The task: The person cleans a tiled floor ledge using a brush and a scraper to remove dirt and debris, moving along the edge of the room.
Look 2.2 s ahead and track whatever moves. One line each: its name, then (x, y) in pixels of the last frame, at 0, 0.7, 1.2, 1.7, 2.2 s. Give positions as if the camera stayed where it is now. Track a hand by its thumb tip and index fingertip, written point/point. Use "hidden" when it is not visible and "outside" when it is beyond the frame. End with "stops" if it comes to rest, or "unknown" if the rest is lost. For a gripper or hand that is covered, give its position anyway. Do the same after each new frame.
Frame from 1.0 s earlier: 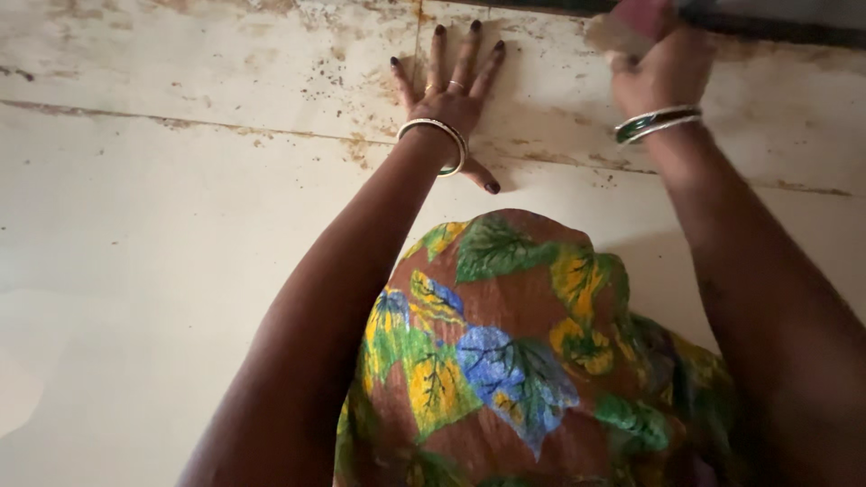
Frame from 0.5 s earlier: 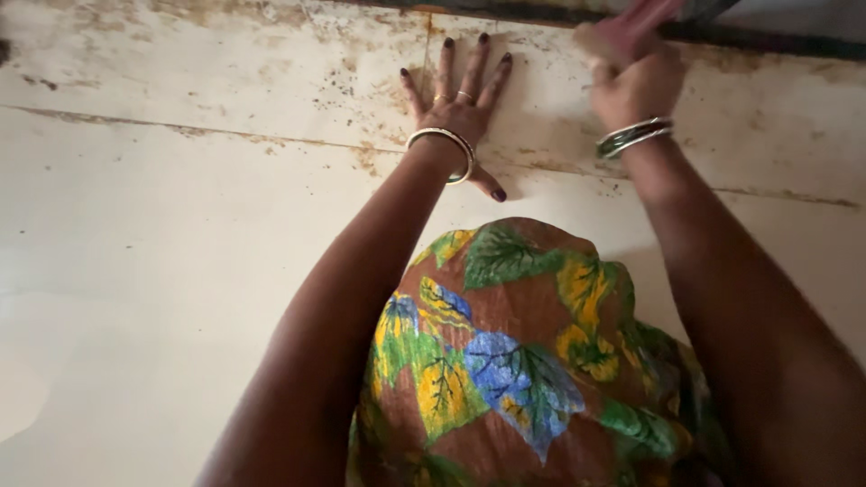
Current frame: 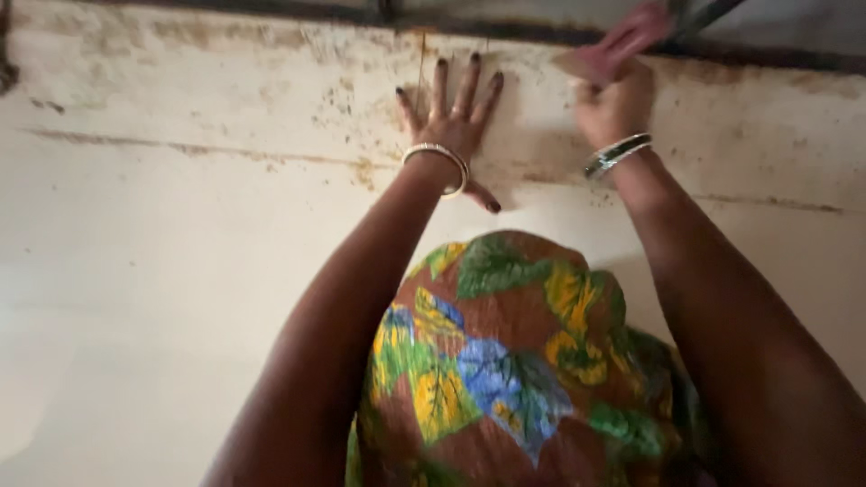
pink-handled brush: (616, 47) (677, 43) (606, 109) (702, 142) outside
left hand: (491, 219)/(500, 73) (489, 220)/(496, 74) (489, 219)/(493, 72) (502, 193)/(496, 86) (775, 201)/(773, 185)
right hand: (589, 77)/(597, 52) (611, 93)/(624, 68) (570, 127)/(572, 123) (635, 179)/(625, 169) outside

